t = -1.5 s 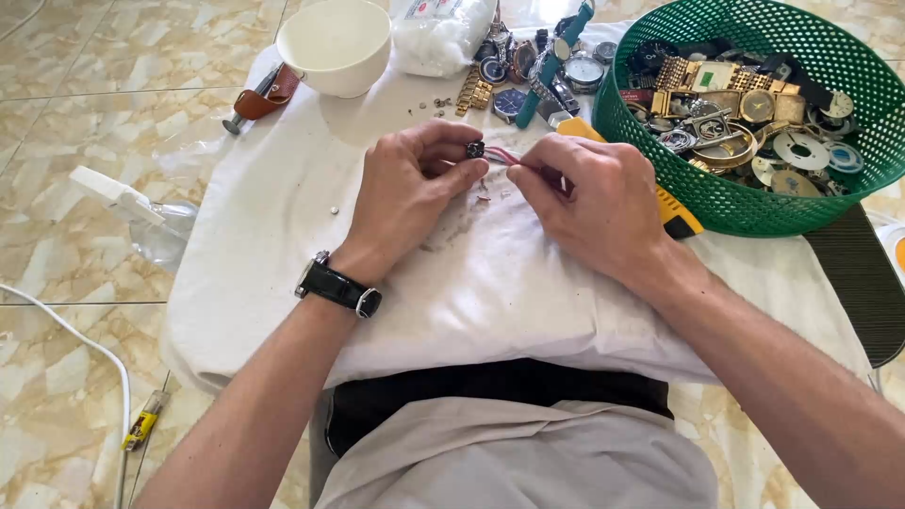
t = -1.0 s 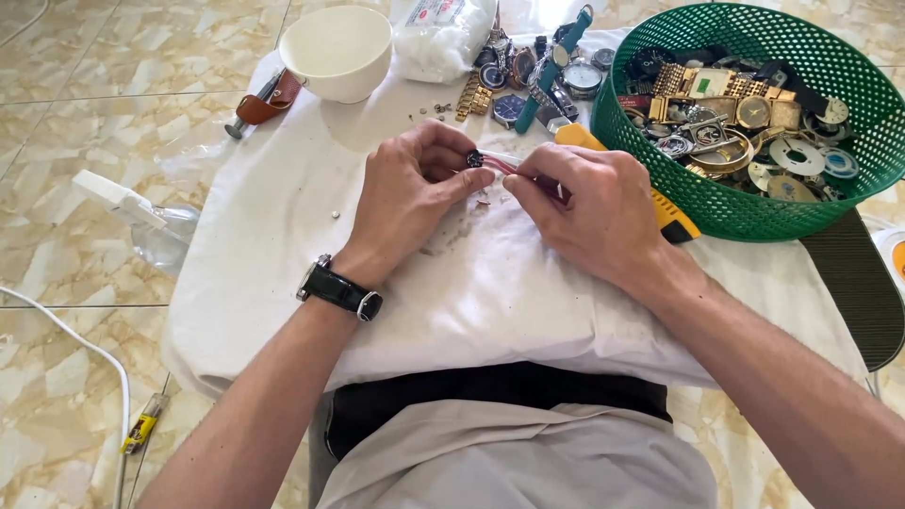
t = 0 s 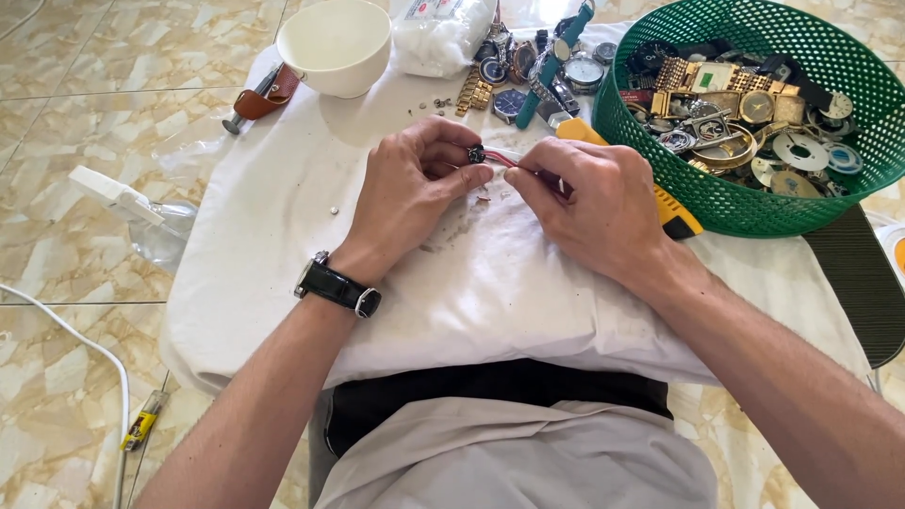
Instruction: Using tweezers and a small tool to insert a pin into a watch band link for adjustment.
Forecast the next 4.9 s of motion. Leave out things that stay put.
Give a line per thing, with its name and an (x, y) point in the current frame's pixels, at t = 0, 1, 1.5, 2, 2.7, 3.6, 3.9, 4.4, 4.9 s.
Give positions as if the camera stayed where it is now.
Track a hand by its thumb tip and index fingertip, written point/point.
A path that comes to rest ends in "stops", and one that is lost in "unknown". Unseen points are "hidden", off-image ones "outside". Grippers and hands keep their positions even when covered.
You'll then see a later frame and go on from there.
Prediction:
right hand: (522, 168)/(522, 174) (513, 149)/(524, 135) (513, 163)/(515, 165) stops

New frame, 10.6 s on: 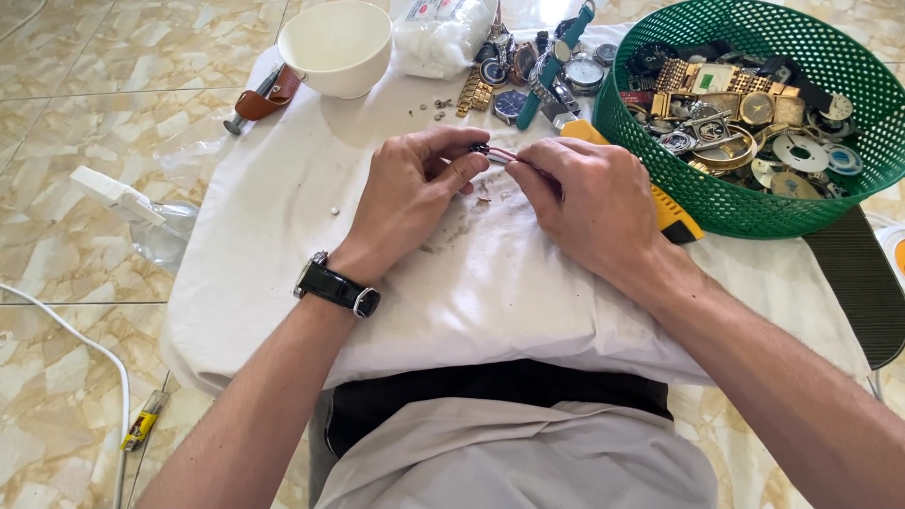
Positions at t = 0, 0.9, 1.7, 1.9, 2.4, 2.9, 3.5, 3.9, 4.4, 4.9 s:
left hand: (485, 159)/(488, 139) (486, 163)/(486, 137) (490, 176)/(482, 142) stops

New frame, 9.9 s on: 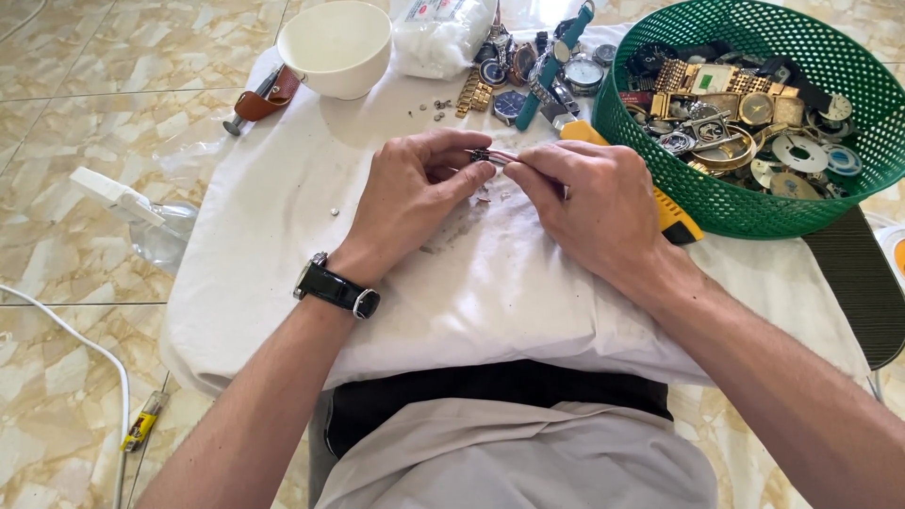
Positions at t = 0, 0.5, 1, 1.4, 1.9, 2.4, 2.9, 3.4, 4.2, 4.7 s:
left hand: (488, 171)/(494, 143) (485, 171)/(491, 144) (486, 178)/(489, 150) (486, 173)/(487, 149) (487, 177)/(488, 151) (482, 175)/(493, 151) (463, 173)/(487, 151) stops

